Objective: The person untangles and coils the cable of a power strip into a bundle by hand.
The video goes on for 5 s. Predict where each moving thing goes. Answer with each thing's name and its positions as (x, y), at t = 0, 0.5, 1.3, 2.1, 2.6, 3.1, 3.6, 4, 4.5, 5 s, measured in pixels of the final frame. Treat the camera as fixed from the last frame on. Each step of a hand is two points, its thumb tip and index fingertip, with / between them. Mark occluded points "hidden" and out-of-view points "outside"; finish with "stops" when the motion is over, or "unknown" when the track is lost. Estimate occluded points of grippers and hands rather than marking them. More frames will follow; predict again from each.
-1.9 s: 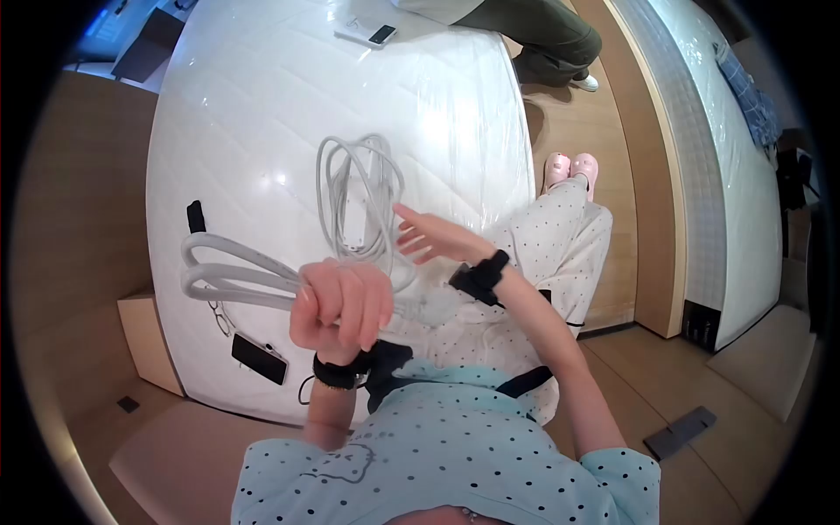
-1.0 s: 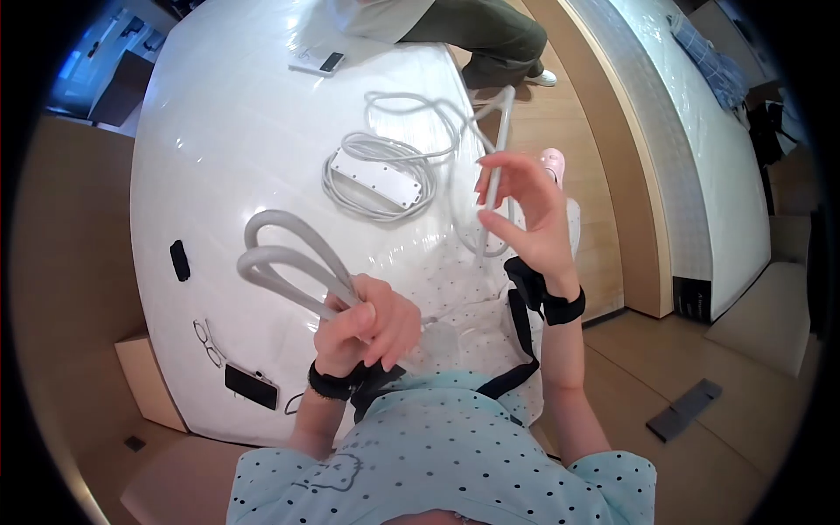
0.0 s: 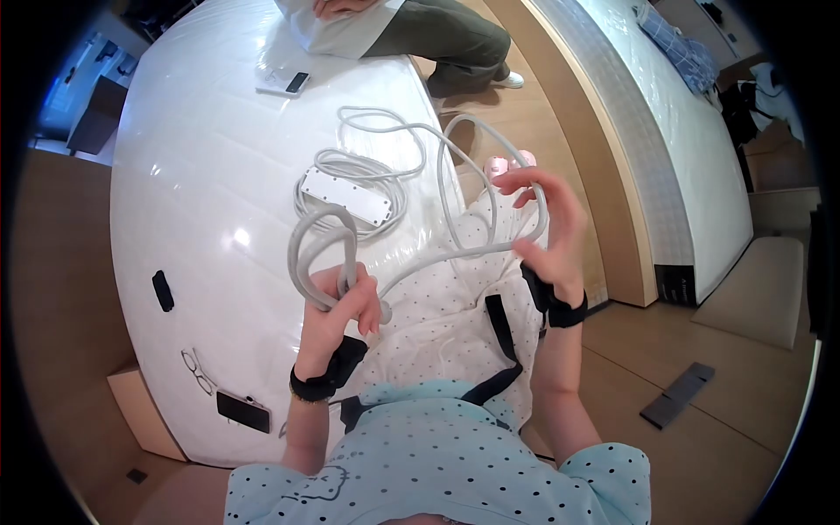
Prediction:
grey power cable: (344, 276) (361, 264) (373, 229) (371, 256) (359, 282) (339, 278) (312, 272) (330, 283) (329, 278) (331, 287)
left hand: (368, 282)/(360, 305) (383, 272)/(374, 289) (423, 260)/(408, 238) (412, 245)/(401, 237) (319, 273)/(324, 291) (345, 285)/(344, 289) (260, 272)/(270, 290) (324, 290)/(319, 298) (325, 295)/(319, 298) (306, 284)/(306, 294)
right hand: (503, 220)/(524, 169) (454, 322)/(484, 275) (379, 275)/(400, 221) (351, 300)/(338, 225) (416, 244)/(408, 254) (412, 276)/(414, 284) (447, 294)/(451, 300) (398, 285)/(400, 299) (367, 294)/(373, 278) (425, 272)/(431, 208)

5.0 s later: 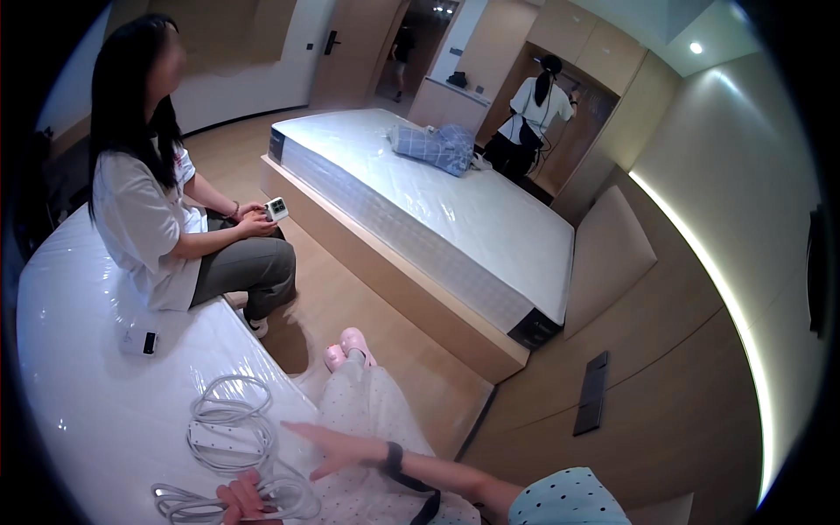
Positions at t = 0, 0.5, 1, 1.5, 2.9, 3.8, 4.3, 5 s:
grey power cable: (249, 501) (255, 506) (257, 503) (257, 512) (210, 517) (188, 511) (217, 471) (286, 461)
left hand: (233, 504)/(238, 511) (252, 510)/(255, 513) (262, 512)/(261, 516) (260, 519)/(260, 517) (197, 524)/outside (158, 521)/outside (253, 475)/(250, 478) (315, 470)/(272, 439)
right hand: (310, 469)/(287, 425) (291, 470)/(278, 457) (295, 472)/(287, 463) (290, 470)/(295, 462) (269, 487)/(251, 473) (269, 521)/(265, 518) (294, 442)/(304, 441) (270, 422)/(267, 414)

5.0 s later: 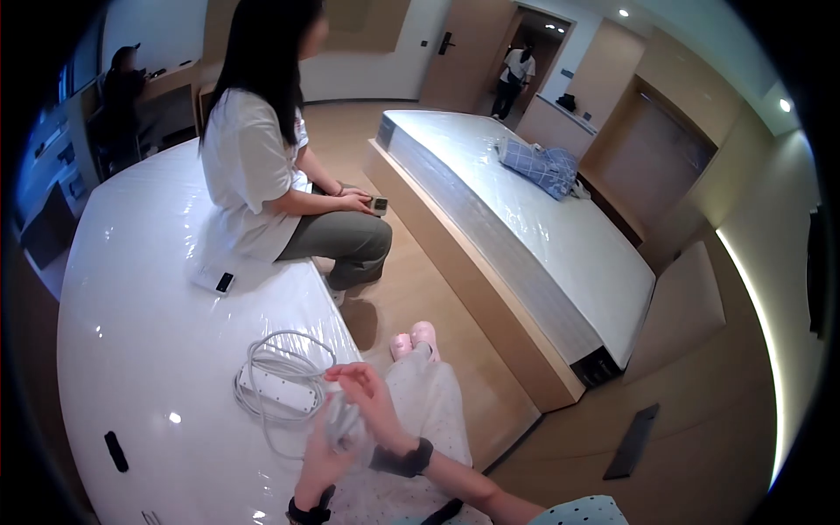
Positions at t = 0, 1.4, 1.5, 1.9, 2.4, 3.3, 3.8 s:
grey power cable: (341, 423) (293, 420) (294, 419) (310, 419) (312, 429) (215, 453) (202, 445)
left hand: (367, 439)/(334, 398) (322, 428)/(317, 408) (335, 437)/(318, 404) (355, 451)/(342, 422) (355, 459)/(350, 439) (187, 446)/(203, 448) (207, 425)/(206, 425)
right hand: (342, 381)/(340, 372) (329, 430)/(314, 397) (327, 430)/(312, 396) (329, 444)/(312, 417) (336, 453)/(317, 428) (333, 501)/(322, 498) (373, 418)/(368, 413)

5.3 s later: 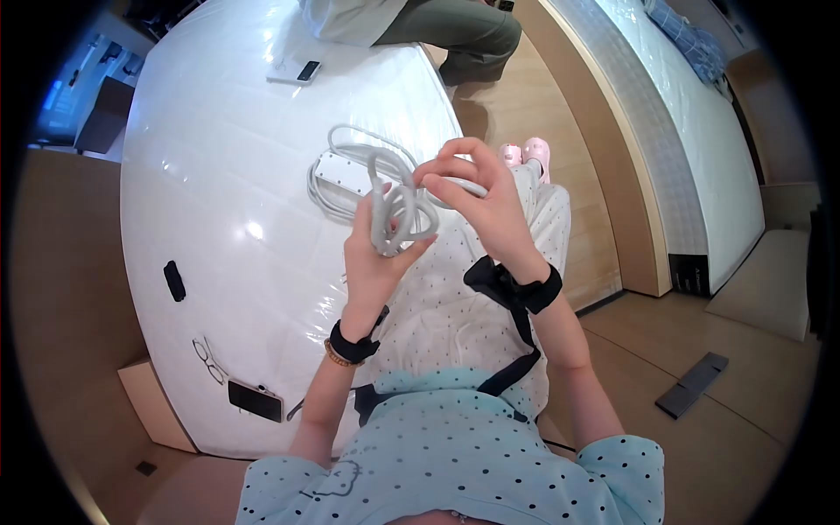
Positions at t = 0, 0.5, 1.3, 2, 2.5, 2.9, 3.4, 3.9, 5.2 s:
grey power cable: (394, 217) (387, 206) (326, 254) (332, 248) (336, 240) (334, 249) (282, 298) (263, 300) (338, 270)
left hand: (435, 235)/(396, 191) (428, 210)/(402, 178) (362, 249)/(352, 240) (363, 244)/(363, 240) (358, 233)/(356, 208) (354, 240)/(350, 217) (264, 299)/(269, 275) (270, 306)/(274, 281) (374, 283)/(362, 258)
right hand: (434, 180)/(437, 167) (376, 286)/(400, 161) (396, 260)/(396, 173) (438, 190)/(436, 158) (414, 246)/(379, 216) (391, 269)/(366, 242) (357, 224)/(362, 240) (332, 125)/(328, 121) (385, 191)/(411, 128)

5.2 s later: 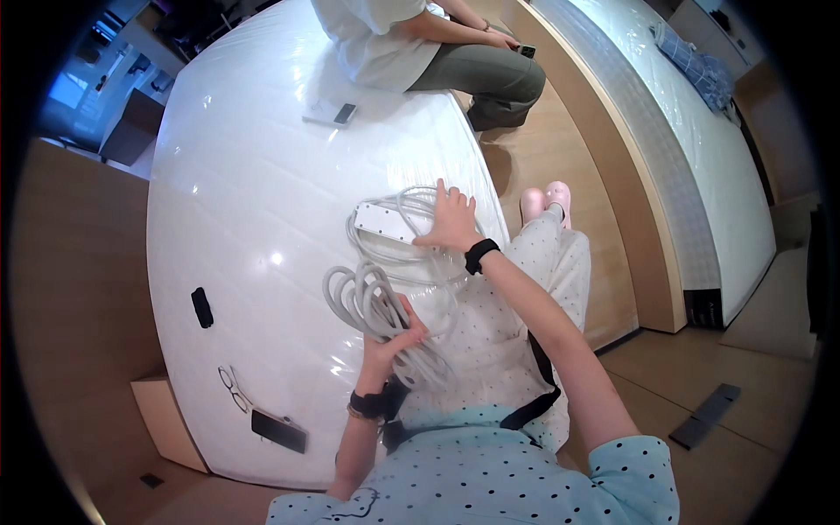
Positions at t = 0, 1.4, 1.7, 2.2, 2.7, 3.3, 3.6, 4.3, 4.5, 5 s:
grey power cable: (383, 319) (410, 256) (433, 238) (456, 244) (315, 310) (269, 371) (275, 367) (284, 365) (278, 367) (347, 304)
white power strip: (394, 226) (394, 226) (394, 226) (394, 226) (394, 226) (394, 226) (394, 226) (394, 226) (412, 258) (416, 252)
left hand: (417, 332)/(405, 308) (448, 277)/(421, 244) (469, 276)/(440, 235) (444, 322)/(413, 237) (347, 315)/(330, 301) (268, 397)/(257, 376) (280, 396)/(271, 374) (274, 385)/(264, 363) (274, 390)/(262, 368) (363, 299)/(364, 291)
right hand: (421, 241)/(447, 181) (430, 325)/(434, 224) (407, 273)/(416, 204) (430, 257)/(436, 196) (445, 251)/(444, 227) (380, 268)/(377, 247) (410, 247)/(416, 197) (432, 237)/(435, 222) (439, 210)/(441, 214) (441, 229)/(442, 216)

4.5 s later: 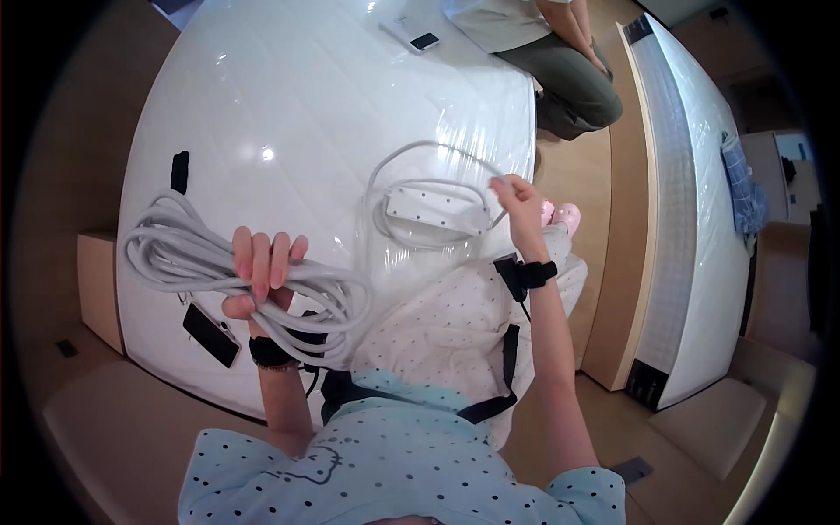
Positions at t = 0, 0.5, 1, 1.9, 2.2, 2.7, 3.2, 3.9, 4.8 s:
grey power cable: (256, 276) (354, 230) (356, 218) (391, 238) (399, 223) (395, 239) (287, 263) (260, 269) (397, 237)
white power strip: (437, 211) (437, 207) (437, 207) (437, 207) (437, 207) (437, 207) (437, 207) (446, 212) (536, 225)
left hand: (248, 307)/(241, 273) (376, 233)/(378, 224) (375, 222)/(372, 206) (424, 274)/(428, 254) (432, 248)/(425, 227) (396, 248)/(414, 218) (264, 272)/(269, 236) (234, 278)/(233, 238) (422, 266)/(410, 228)
right hand: (493, 180)/(492, 185) (485, 199)/(492, 187) (462, 217)/(465, 229) (471, 231)/(461, 238) (474, 247)/(479, 248) (422, 302)/(434, 290) (463, 225)/(477, 193) (517, 182)/(515, 190) (570, 265)/(574, 266)

